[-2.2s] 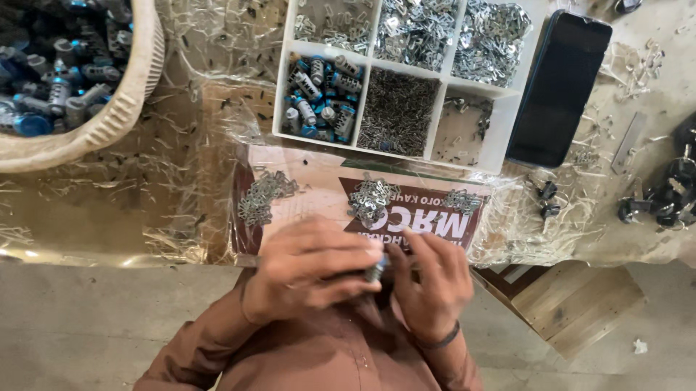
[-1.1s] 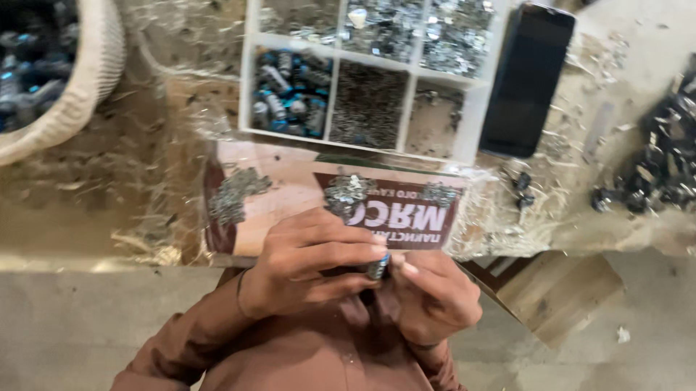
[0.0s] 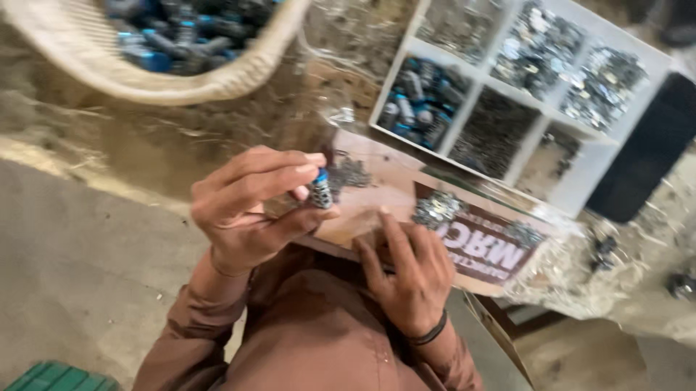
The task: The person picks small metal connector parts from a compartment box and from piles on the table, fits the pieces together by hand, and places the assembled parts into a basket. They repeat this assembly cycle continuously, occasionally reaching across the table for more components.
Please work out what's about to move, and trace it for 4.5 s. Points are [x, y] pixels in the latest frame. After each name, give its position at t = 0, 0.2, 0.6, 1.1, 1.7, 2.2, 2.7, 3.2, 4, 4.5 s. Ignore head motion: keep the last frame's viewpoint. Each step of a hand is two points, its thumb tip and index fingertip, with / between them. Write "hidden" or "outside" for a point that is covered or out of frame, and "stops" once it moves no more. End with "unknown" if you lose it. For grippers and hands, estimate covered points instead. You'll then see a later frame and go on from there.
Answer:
grey lock cylinder with blue cap: [321, 189] [322, 191] [363, 217] [420, 271] [433, 291] [443, 282] [452, 296] [453, 298] [465, 299] [459, 297]
left hand: [328, 210]/[308, 168] [333, 210]/[311, 170] [366, 238]/[356, 199] [409, 286]/[424, 251] [420, 299]/[443, 272] [431, 298]/[448, 265] [435, 309]/[458, 281] [437, 311]/[465, 281] [446, 306]/[478, 294] [445, 307]/[469, 277]
right hand: [361, 242]/[385, 214] [347, 228]/[381, 180] [374, 264]/[373, 255] [430, 279]/[449, 284] [431, 279]/[450, 267] [422, 278]/[486, 254] [467, 325]/[467, 319] [458, 289]/[465, 294] [449, 311]/[459, 300] [434, 287]/[463, 273]

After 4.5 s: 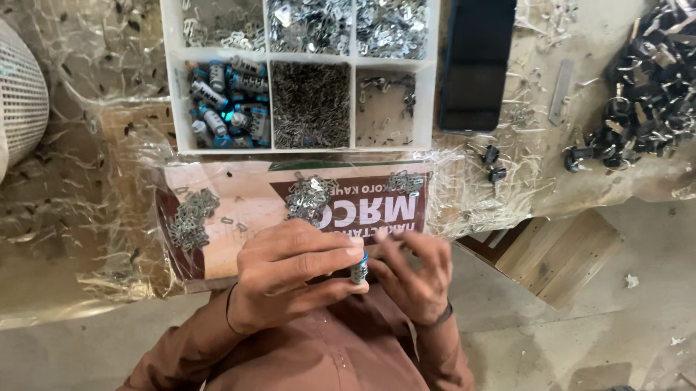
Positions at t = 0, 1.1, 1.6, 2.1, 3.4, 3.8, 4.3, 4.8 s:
grey lock cylinder with blue cap: [359, 269] [363, 280] [362, 280] [309, 256] [346, 269] [349, 273] [366, 267] [350, 249]
left hand: [356, 284]/[353, 249] [360, 302]/[359, 258] [356, 296]/[359, 259] [315, 275]/[296, 237] [345, 291]/[339, 254] [347, 291]/[342, 253] [347, 280]/[358, 253] [339, 254]/[345, 241]
right hand: [369, 261]/[381, 238] [373, 274]/[389, 277] [375, 281]/[383, 258] [329, 247]/[351, 187] [370, 274]/[376, 269] [362, 271]/[376, 272] [368, 268]/[374, 250] [483, 168]/[495, 161]

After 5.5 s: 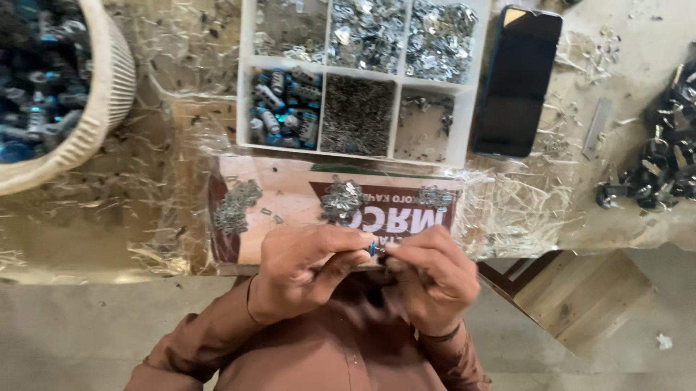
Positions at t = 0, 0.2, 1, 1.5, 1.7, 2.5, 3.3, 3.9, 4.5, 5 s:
grey lock cylinder with blue cap: [367, 251] [371, 269] [349, 273] hidden hidden hidden hidden hidden hidden hidden
black-headed keys on a ring: [389, 256] [386, 275] [369, 291] hidden hidden hidden hidden hidden hidden hidden
grey lock cylinder with blue cap: hidden hidden hidden hidden hidden hidden [279, 112] [368, 194] [342, 116] [352, 123]
black-headed keys on a ring: [609, 195] [609, 195] [609, 195] [609, 195] [609, 195] [527, 219] [490, 189] [504, 200] stops
left hand: [365, 255]/[364, 239] [366, 275]/[370, 259] [334, 277]/[307, 252] [293, 222]/[260, 174] [263, 195]/[240, 158] [361, 227]/[360, 194] [274, 135]/[281, 114] [345, 219]/[364, 193] [347, 135]/[341, 79] [352, 150]/[355, 95]
right hand: [391, 255]/[401, 245] [394, 275]/[403, 260] [378, 276]/[382, 270] [504, 219]/[508, 165] [513, 224]/[512, 184] [566, 256]/[530, 245] [497, 187]/[505, 177] [367, 213]/[371, 179] [361, 122]/[364, 109] [381, 117]/[393, 111]

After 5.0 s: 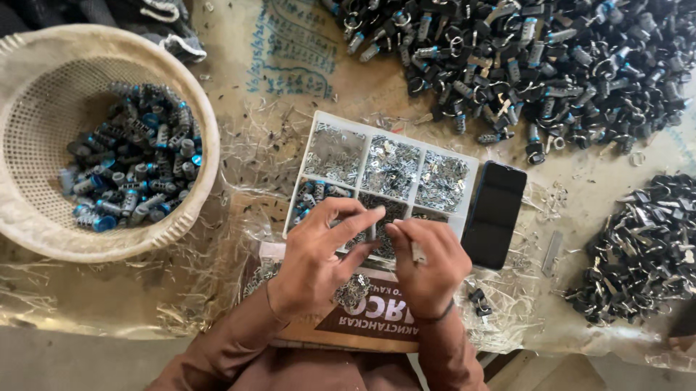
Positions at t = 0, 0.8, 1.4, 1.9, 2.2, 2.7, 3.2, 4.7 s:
grey lock cylinder with blue cap: [371, 229] [378, 246] [384, 252] [386, 253] [385, 255] [384, 251] [385, 251] [369, 247]
left hand: [367, 247]/[377, 211] [384, 260]/[384, 222] [383, 264]/[392, 227] [384, 265]/[393, 228] [381, 267]/[393, 229] [383, 266]/[391, 229] [383, 269]/[390, 228] [376, 265]/[375, 223]
right hand: [392, 224]/[402, 222] [394, 244]/[394, 242] [391, 245]/[395, 247] [399, 248]/[396, 248] [397, 243]/[396, 243] [399, 252]/[397, 250] [411, 245]/[414, 234] [487, 75]/outside

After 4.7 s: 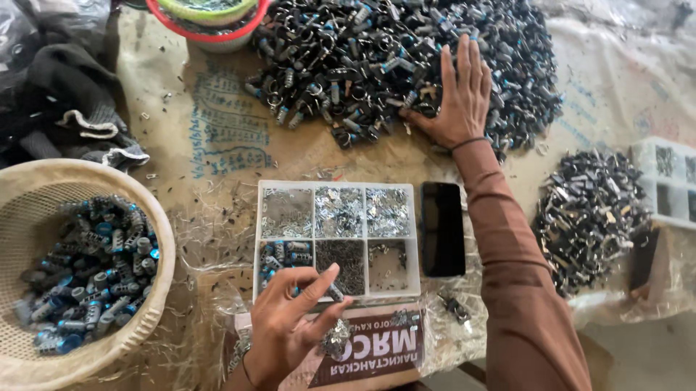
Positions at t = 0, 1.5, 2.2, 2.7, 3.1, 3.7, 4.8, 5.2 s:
grey lock cylinder with blue cap: [334, 290] [326, 265] [334, 282] [335, 285] [337, 286] [337, 288] [334, 281] [332, 280]
left hand: [345, 305]/[333, 266] [333, 281]/[319, 253] [339, 295]/[324, 268] [340, 296]/[326, 271] [340, 297]/[328, 273] [346, 300]/[334, 274] [340, 294]/[327, 264] [337, 293]/[325, 266]
right hand: [399, 114]/[450, 44] [350, 250]/[351, 241] [352, 272]/[351, 279] [352, 275]/[352, 280] [361, 275]/[357, 277] [354, 282]/[358, 278] [348, 260]/[350, 251] [352, 279]/[351, 271]

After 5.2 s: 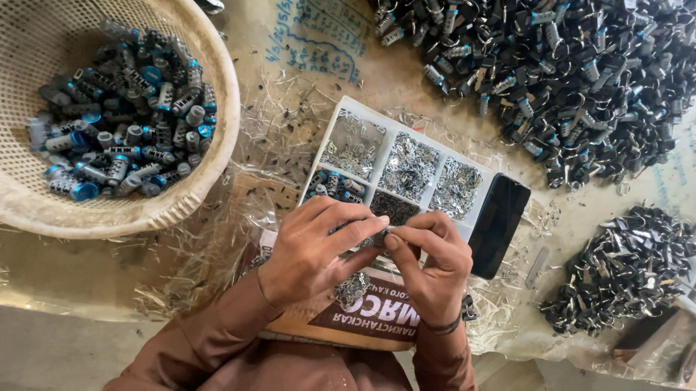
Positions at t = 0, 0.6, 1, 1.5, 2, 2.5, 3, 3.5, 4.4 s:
grey lock cylinder with blue cap: [381, 236] [383, 244] [377, 236] [380, 237] [376, 242] [380, 245] [381, 317] [166, 307] [301, 342]
left hand: [376, 249]/[382, 220] [371, 253]/[387, 225] [373, 248]/[377, 215] [374, 251]/[379, 220] [374, 249]/[379, 220] [379, 261]/[378, 225] [379, 337]/[384, 306] [190, 322]/[155, 293] [301, 358]/[302, 325]
right hand: [391, 239]/[395, 232] [385, 239]/[397, 226] [398, 222]/[403, 211] [391, 240]/[394, 237] [384, 242]/[391, 237] [405, 255]/[411, 229] [416, 340]/[397, 301] [274, 331]/[284, 297] [328, 332]/[338, 333]

